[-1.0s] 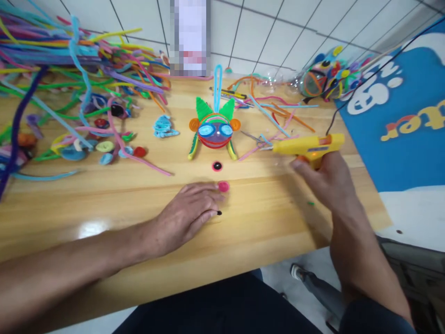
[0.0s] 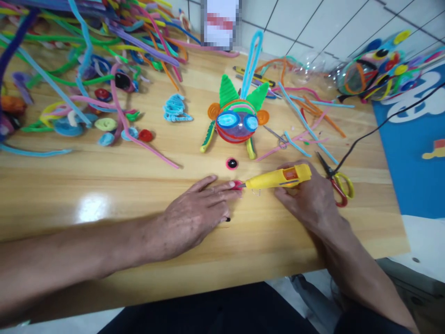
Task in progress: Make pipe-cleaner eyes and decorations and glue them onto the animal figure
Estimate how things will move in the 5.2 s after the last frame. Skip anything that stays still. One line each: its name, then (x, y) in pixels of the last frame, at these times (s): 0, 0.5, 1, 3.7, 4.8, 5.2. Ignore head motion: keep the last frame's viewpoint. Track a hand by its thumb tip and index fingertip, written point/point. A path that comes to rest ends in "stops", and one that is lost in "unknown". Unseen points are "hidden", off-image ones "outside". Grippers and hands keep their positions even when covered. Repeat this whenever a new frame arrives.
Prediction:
yellow hot glue gun: (285, 176) (285, 176) (284, 176) (387, 168) stops
small black button: (228, 219) (228, 219) (228, 219) (223, 194) (228, 199) (236, 188)
left hand: (224, 215)/(227, 221) (222, 215)/(226, 222) (223, 213)/(227, 222) (223, 195)/(218, 198) (224, 202)/(225, 204) (238, 191)/(227, 188)

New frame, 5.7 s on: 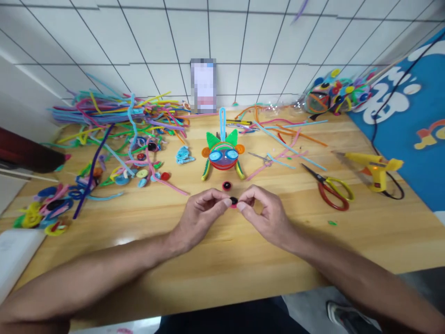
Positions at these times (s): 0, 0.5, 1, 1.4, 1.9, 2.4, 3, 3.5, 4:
right hand: (239, 202)/(241, 206) (241, 204)/(242, 209) (238, 206)/(231, 201) (237, 206)/(232, 204) stops

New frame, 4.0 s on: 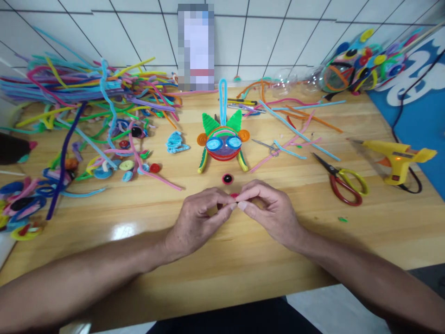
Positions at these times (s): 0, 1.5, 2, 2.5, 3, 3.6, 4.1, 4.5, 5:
left hand: (234, 206)/(238, 208) (234, 201)/(234, 204) (235, 201)/(234, 203) (235, 201)/(235, 202) (234, 201)/(236, 201) (234, 200)/(233, 204) (234, 201)/(234, 201) (230, 196)/(234, 194) (222, 211)/(231, 208)
right hand: (239, 202)/(237, 203) (246, 198)/(245, 204) (243, 198)/(244, 204) (243, 198)/(243, 203) (243, 198)/(244, 203) (243, 198)/(244, 202) stops

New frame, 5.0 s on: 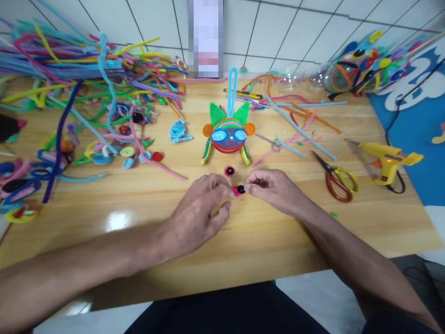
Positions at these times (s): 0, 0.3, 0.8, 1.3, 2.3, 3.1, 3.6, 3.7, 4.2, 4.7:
left hand: (225, 201)/(233, 199) (228, 221)/(240, 204) (230, 219)/(238, 200) (228, 218)/(237, 200) (227, 218)/(234, 196) (227, 218)/(237, 197) (228, 219)/(237, 196) (228, 219)/(236, 196) (225, 214)/(234, 194) (222, 213)/(232, 195)
right hand: (246, 187)/(247, 192) (244, 189)/(245, 194) (244, 190)/(244, 191) (243, 193)/(237, 190) (242, 193)/(237, 189) (245, 192)/(238, 189) (244, 193)/(238, 189) (245, 194)/(238, 189) (245, 193)/(240, 190) (244, 194)/(235, 190)

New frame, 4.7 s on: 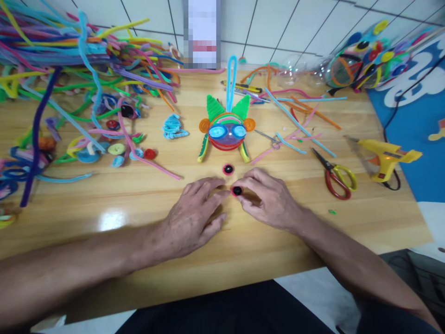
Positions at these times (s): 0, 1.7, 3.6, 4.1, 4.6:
yellow hot glue gun: (385, 153) hidden (278, 136) (283, 139) (279, 141)

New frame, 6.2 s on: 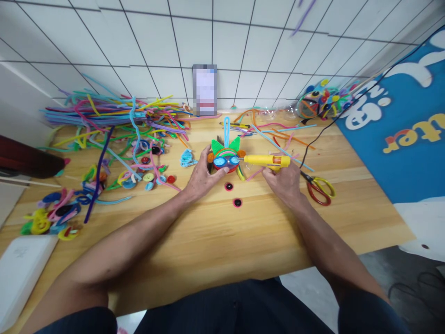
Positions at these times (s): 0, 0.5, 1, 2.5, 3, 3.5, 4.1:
yellow hot glue gun: (270, 161) (357, 144) hidden (337, 159) stops
small black button: (237, 202) (237, 202) (237, 202) (239, 161) stops
pink button: (237, 203) (237, 203) (237, 203) (238, 162) stops
right hand: (268, 166)/(267, 160) (342, 152)/(348, 152) unknown

